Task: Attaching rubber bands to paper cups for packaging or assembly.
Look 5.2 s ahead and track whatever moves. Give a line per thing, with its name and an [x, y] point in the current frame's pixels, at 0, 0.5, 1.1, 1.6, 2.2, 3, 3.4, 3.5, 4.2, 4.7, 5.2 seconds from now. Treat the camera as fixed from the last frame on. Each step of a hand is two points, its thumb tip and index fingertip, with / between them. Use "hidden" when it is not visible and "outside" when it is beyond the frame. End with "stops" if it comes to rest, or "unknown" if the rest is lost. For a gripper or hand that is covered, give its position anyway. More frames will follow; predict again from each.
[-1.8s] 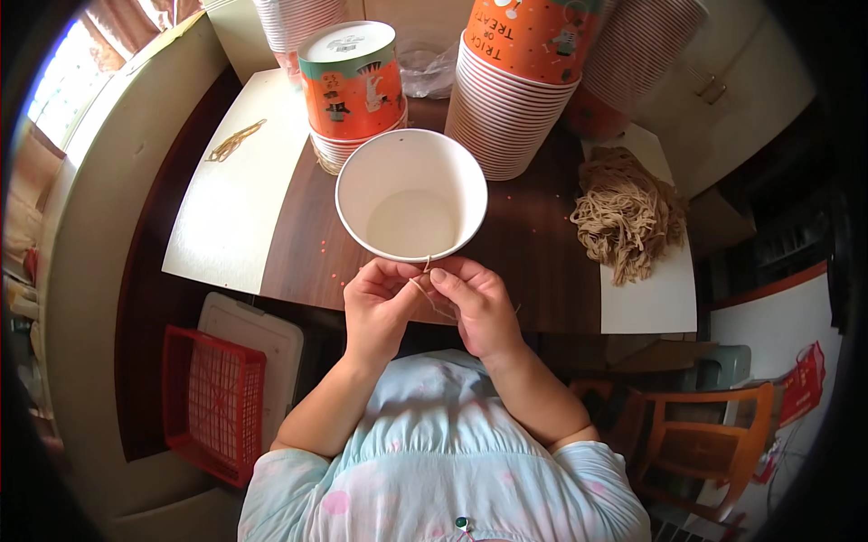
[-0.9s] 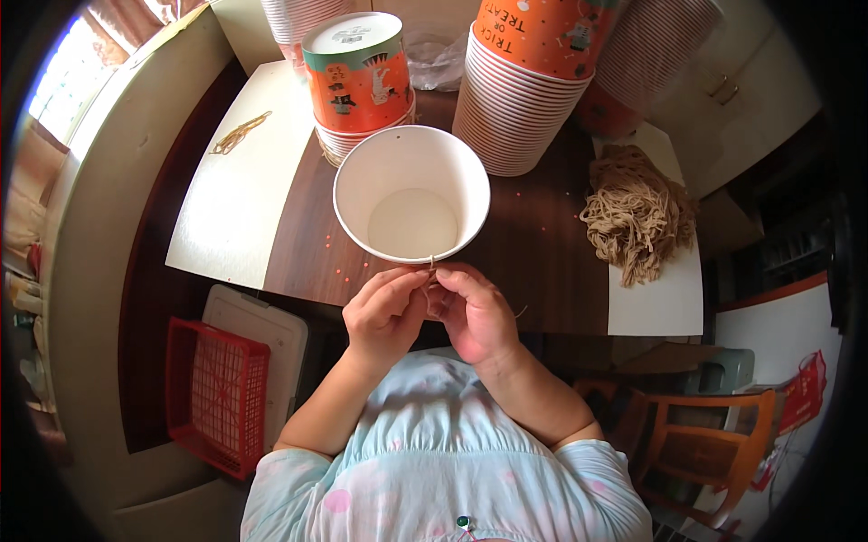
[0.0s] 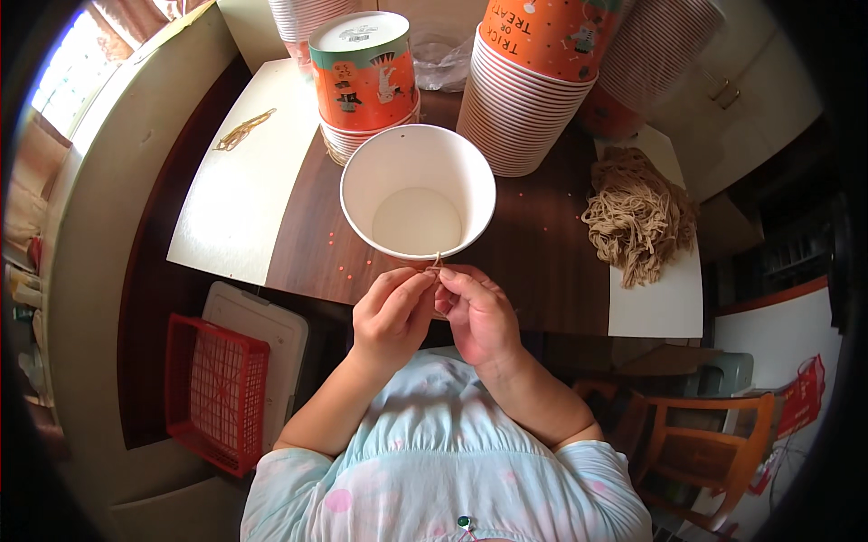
orange Halloween paper bucket: [418, 194] [417, 196] [412, 197] [402, 188] [402, 187] [401, 194] [410, 204] [424, 201] [513, 223] stops
piece of tan twine: [437, 270] [435, 272] [438, 268] [431, 263] [437, 262] [422, 280] [453, 307] [463, 301] [516, 178] [527, 200] [505, 221]
left hand: [425, 284]/[429, 270] [427, 289]/[427, 278] [420, 281]/[421, 272] [422, 280]/[422, 270] [426, 273]/[423, 268] [425, 317]/[425, 315] [449, 373]/[449, 370] [428, 366]/[434, 362] [500, 179]/[491, 209] [475, 214]/[478, 213] [472, 253]/[474, 251]
right hand: [448, 272]/[440, 267] [449, 267]/[436, 265] [460, 252]/[460, 255] [443, 254]/[431, 255] [447, 252]/[437, 257] [428, 288]/[423, 272] [457, 262]/[452, 255] [487, 254]/[483, 250] [501, 198]/[480, 178] [539, 191]/[532, 199] [538, 195]/[532, 199]

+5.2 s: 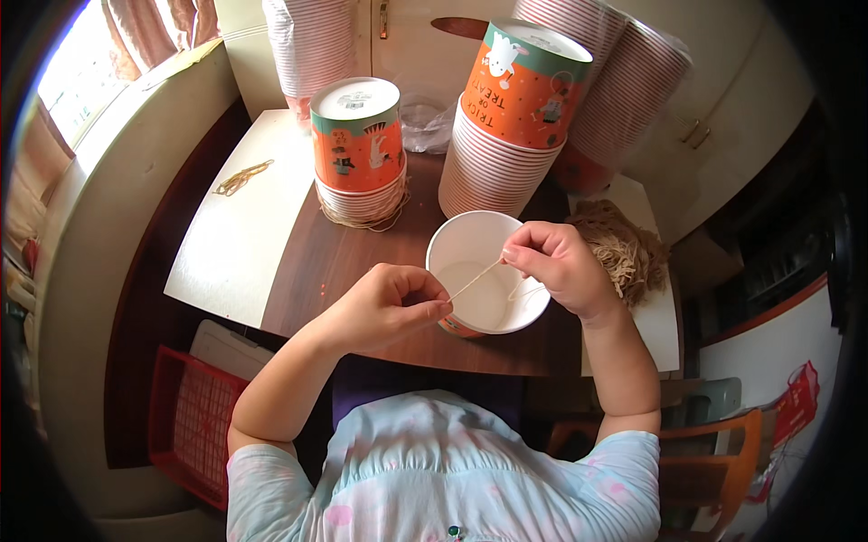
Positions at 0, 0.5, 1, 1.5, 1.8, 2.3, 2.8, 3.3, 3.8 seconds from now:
piece of tan twine: [477, 278] [487, 300] [443, 259] [436, 257] [435, 257] [430, 256] [460, 324] [460, 330] [464, 311]
left hand: [448, 306]/[451, 304] [443, 264]/[440, 255] [412, 258]/[415, 248] [416, 264]/[421, 250] [416, 261]/[422, 247] [417, 267]/[423, 255] [419, 345]/[417, 349] [457, 328]/[466, 323] [447, 341]/[447, 340]
right hand: [506, 255]/[501, 258] [448, 266]/[441, 253] [452, 260]/[453, 264] [443, 256]/[446, 263] [442, 254]/[445, 261] [436, 259]/[438, 263] [482, 359]/[489, 314] [480, 347]/[473, 339] [499, 328]/[496, 317]

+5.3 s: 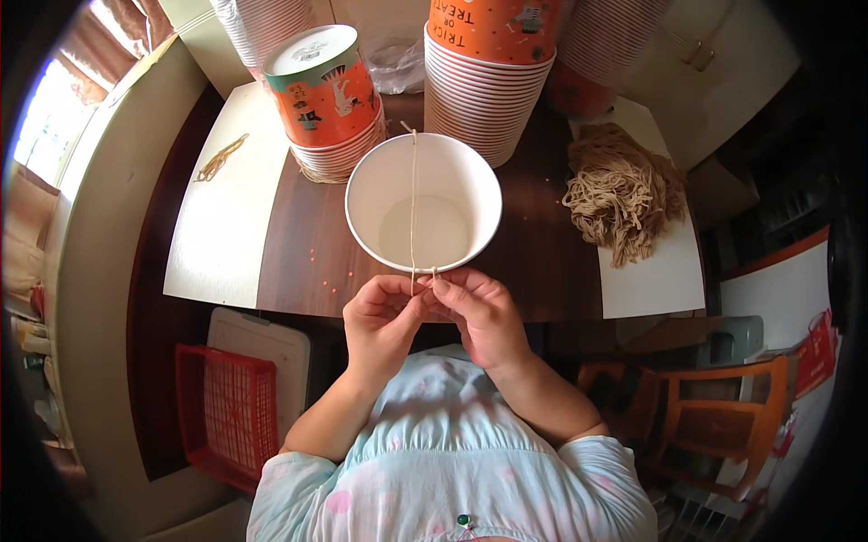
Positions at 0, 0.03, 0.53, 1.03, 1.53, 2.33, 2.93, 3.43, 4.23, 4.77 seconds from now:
orange Halloween paper bucket: [423, 203] [421, 204] [421, 203] [419, 204] [411, 206] [409, 205] [408, 210] [423, 202] [261, 35] [324, 87]
piece of tan twine: [414, 224] [412, 224] [412, 226] [420, 225] [400, 226] [395, 226] [381, 232] [366, 276] [296, 126] hidden
left hand: [423, 296]/[419, 289] [422, 296]/[418, 288] [423, 300]/[428, 285] [418, 301]/[418, 289] [413, 291]/[413, 282] [408, 293]/[406, 289] [375, 310]/[371, 319] [353, 305]/[350, 313] [231, 78]/[217, 52] [321, 118]/[273, 102]
right hand: [443, 284]/[428, 278] [444, 282]/[428, 277] [444, 281]/[430, 274] [448, 276]/[430, 275] [451, 291]/[456, 278] [455, 285]/[449, 276] [437, 287]/[434, 282] [456, 181]/[479, 128] [349, 34]/outside [383, 79]/[391, 38]

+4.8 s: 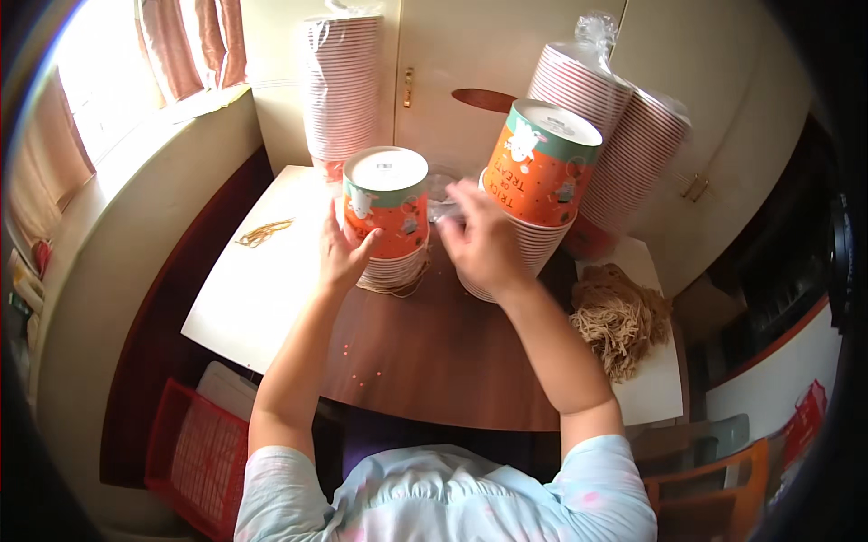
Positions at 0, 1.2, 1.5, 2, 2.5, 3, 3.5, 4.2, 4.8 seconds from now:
orange Halloween paper bucket: [542, 161] [625, 194] [492, 318] [459, 346] [468, 353] stops
piece of tan twine: hidden hidden hidden hidden hidden [667, 220] [581, 275] [561, 298] [487, 354]
left hand: [377, 231]/[336, 201] [410, 220]/[421, 181] [423, 243]/[417, 206] [404, 318]/[411, 302] [411, 320]/[408, 299] [514, 293]/[519, 267] [517, 342]/[519, 341] [509, 353]/[499, 360] [474, 361]/[459, 373]
right hand: [444, 219]/[457, 185] [686, 235]/[682, 213] [533, 339]/[511, 326] [571, 333]/[572, 332] [607, 294]/[607, 292] [678, 165]/[671, 165] [590, 266]/[586, 267] [572, 293]/[568, 285] [480, 376]/[473, 343]

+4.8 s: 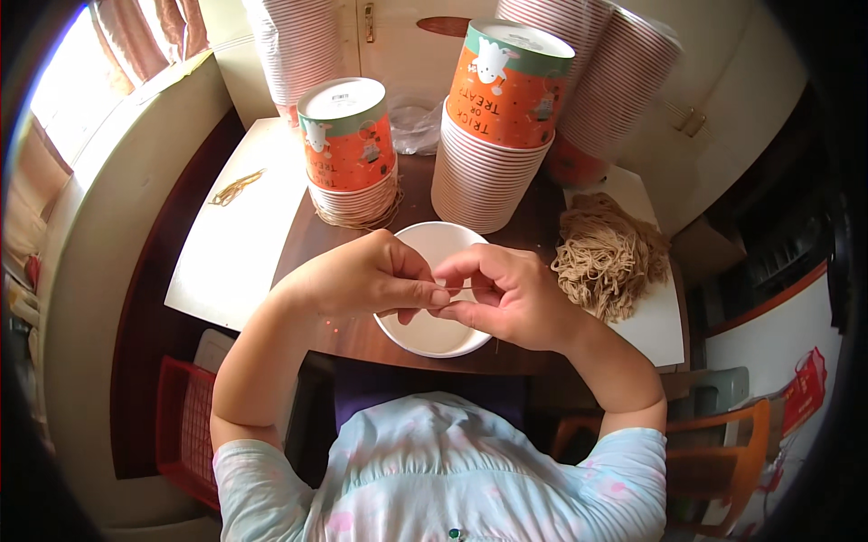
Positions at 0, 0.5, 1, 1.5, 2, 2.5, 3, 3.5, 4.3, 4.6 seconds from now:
orange Halloween paper bucket: [438, 290] [438, 290] [438, 290] [453, 296] [453, 297] [461, 294] [475, 281] [469, 270] stops
piece of tan twine: [454, 289] [441, 284] [433, 311] [407, 266] [405, 266] [510, 278] [431, 292] [418, 320] [429, 322] [433, 331]
left hand: [440, 296]/[426, 311] [427, 299]/[436, 300] [410, 308]/[409, 296] [379, 269]/[393, 267] [383, 266]/[393, 266] [392, 273]/[401, 266] [389, 300]/[391, 299] [403, 333]/[412, 335] [418, 353]/[431, 338] [416, 351]/[422, 339]
right hand: [447, 314]/[437, 275] [457, 287]/[456, 279] [447, 310]/[447, 303] [414, 268]/[418, 271] [410, 264]/[413, 270] [408, 269]/[411, 273] [449, 306]/[443, 281] [469, 342]/[461, 314] [458, 340]/[446, 320] [456, 345]/[451, 336]

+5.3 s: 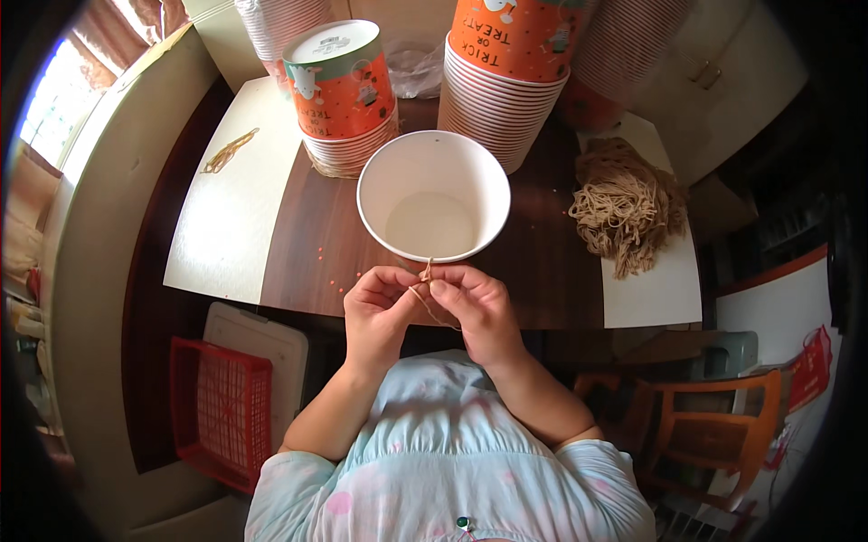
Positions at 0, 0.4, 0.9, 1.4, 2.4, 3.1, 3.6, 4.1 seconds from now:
orange Halloween paper bucket: [433, 196] [419, 197] [420, 198] [421, 201] [393, 200] [400, 214] [458, 214] [462, 211]
piece of tan twine: [425, 293] [421, 291] [427, 280] [413, 293] [402, 311] [439, 322] [393, 268] [460, 200]
left hand: [417, 285]/[411, 282] [409, 296]/[409, 281] [417, 297]/[420, 282] [399, 298]/[402, 285] [379, 308]/[401, 292] [432, 384]/[435, 385] [244, 279]/[269, 300] [423, 200]/[422, 224]
right hand: [438, 284]/[423, 276] [436, 278]/[419, 272] [440, 277]/[425, 275] [438, 272]/[429, 275] [428, 295]/[414, 284] [444, 272]/[442, 266] [539, 261]/[526, 233] [477, 177]/[476, 185]

